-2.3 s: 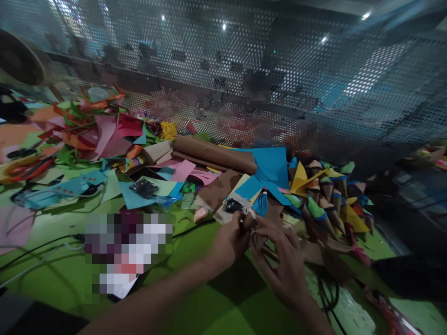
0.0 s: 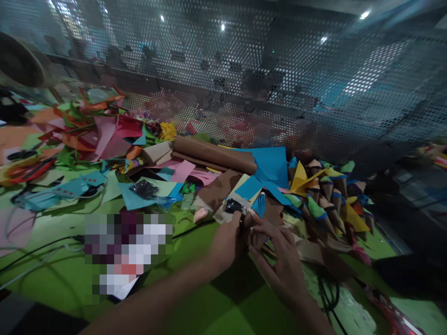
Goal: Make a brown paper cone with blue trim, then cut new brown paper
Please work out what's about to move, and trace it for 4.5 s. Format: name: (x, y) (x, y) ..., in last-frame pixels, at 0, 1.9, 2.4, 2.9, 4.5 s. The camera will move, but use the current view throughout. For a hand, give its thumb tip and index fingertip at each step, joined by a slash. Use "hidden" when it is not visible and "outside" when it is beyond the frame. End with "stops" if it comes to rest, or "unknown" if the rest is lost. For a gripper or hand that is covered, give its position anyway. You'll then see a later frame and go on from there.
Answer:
brown paper cone with blue trim: (256, 218) (286, 218) (284, 218) (352, 191) hidden
left hand: (249, 229)/(244, 227) (266, 262)/(269, 256) (273, 275)/(267, 275) (268, 273)/(273, 264) (281, 290)/(277, 271)
right hand: (255, 247)/(254, 233) (275, 229)/(270, 222) (269, 226)/(268, 221) (328, 199)/(329, 195) (301, 183)/(305, 174)

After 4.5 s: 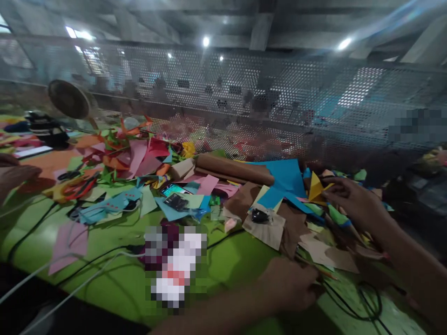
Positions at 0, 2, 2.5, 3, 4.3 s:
right hand: (323, 191)/(324, 183) (229, 185)/(226, 185) (237, 191)/(229, 185) (260, 180)/(259, 186) unknown

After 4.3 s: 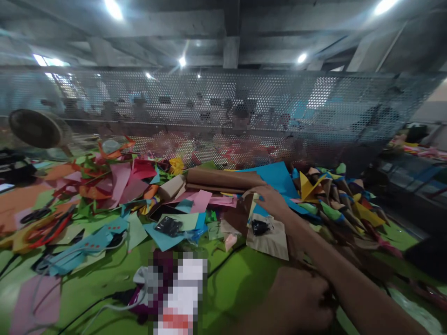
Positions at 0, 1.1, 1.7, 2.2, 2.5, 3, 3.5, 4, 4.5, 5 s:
creased light brown paper sheet: hidden (268, 163) (275, 158) (234, 194) (213, 213) (219, 194) (210, 207) stops
dark brown paper sheet: hidden hidden hidden hidden (243, 185) (255, 175) (309, 191) (303, 273) (300, 268) (304, 288)
left hand: (333, 306)/(323, 297) (302, 272)/(306, 267) (273, 223)/(269, 217) unknown

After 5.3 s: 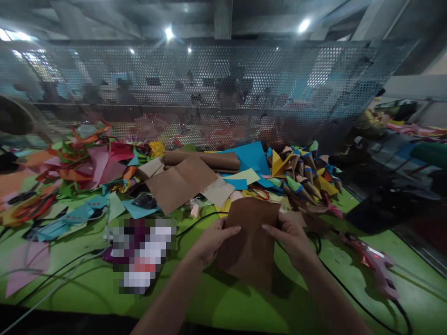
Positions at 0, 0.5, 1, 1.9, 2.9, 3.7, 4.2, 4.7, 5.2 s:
dark brown paper sheet: (249, 242) (242, 245) (242, 251) (238, 245) (239, 246) (247, 241) (254, 233) (257, 245) (258, 246)
left hand: (244, 229)/(245, 222) (237, 225)/(240, 224) (240, 234)/(241, 230) (235, 238)/(241, 238) (239, 231)/(240, 226) (240, 229)/(237, 222) (242, 226)/(238, 216) (240, 219)/(242, 220) (233, 218)/(235, 220)
right hand: (263, 225)/(259, 215) (269, 222)/(261, 214) (267, 228)/(257, 209) (259, 239)/(260, 238) (263, 248)/(260, 240) (266, 241)/(264, 206) (256, 230)/(257, 211) (257, 229)/(254, 217) (260, 231)/(255, 218)

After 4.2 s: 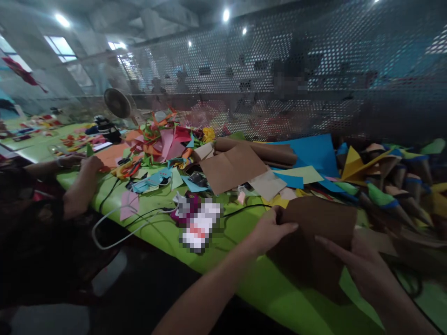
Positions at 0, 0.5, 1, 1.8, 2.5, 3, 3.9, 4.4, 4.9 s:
dark brown paper sheet: (314, 238) (319, 252) (320, 254) (307, 241) (294, 236) (299, 244) (301, 262) (302, 264) (300, 254)
left hand: (300, 225)/(294, 215) (301, 218)/(300, 220) (290, 215)/(291, 217) (282, 200)/(292, 211) (293, 212)/(289, 204) (296, 213)/(295, 204) (302, 232)/(303, 205) (304, 239)/(313, 216) (299, 229)/(301, 227)
right hand: (318, 236)/(319, 216) (323, 235)/(317, 220) (328, 238)/(318, 223) (335, 243)/(312, 223) (321, 243)/(299, 232) (312, 238)/(312, 245) (310, 226)/(308, 223) (306, 223)/(309, 227) (305, 221)/(310, 227)

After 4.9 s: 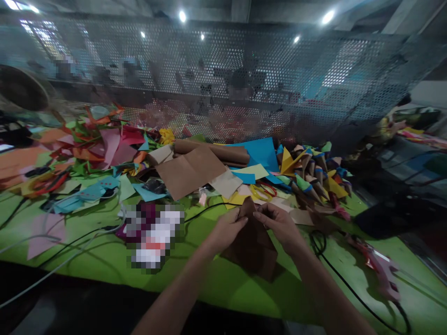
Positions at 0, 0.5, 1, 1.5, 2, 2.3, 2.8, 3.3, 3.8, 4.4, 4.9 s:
dark brown paper sheet: (251, 242) (247, 231) (242, 221) (253, 241) (254, 248) (255, 244) (247, 246) (242, 226) (261, 232) (256, 207) (252, 208)
left hand: (250, 220)/(252, 218) (241, 208)/(241, 209) (234, 202)/(235, 201) (251, 220)/(252, 218) (247, 228)/(253, 226) (251, 222)/(252, 222) (247, 211)/(245, 215) (228, 195)/(229, 199) (242, 217)/(243, 211) (243, 205)/(244, 212) (240, 204)/(239, 208)
right hand: (253, 212)/(259, 216) (250, 219)/(259, 226) (260, 213)/(259, 218) (255, 214)/(262, 219) (261, 206)/(260, 212) (256, 214)/(260, 217) (249, 222)/(255, 230) (259, 217)/(264, 225) (271, 209)/(270, 210) (261, 219)/(260, 215) (252, 225)/(253, 228)

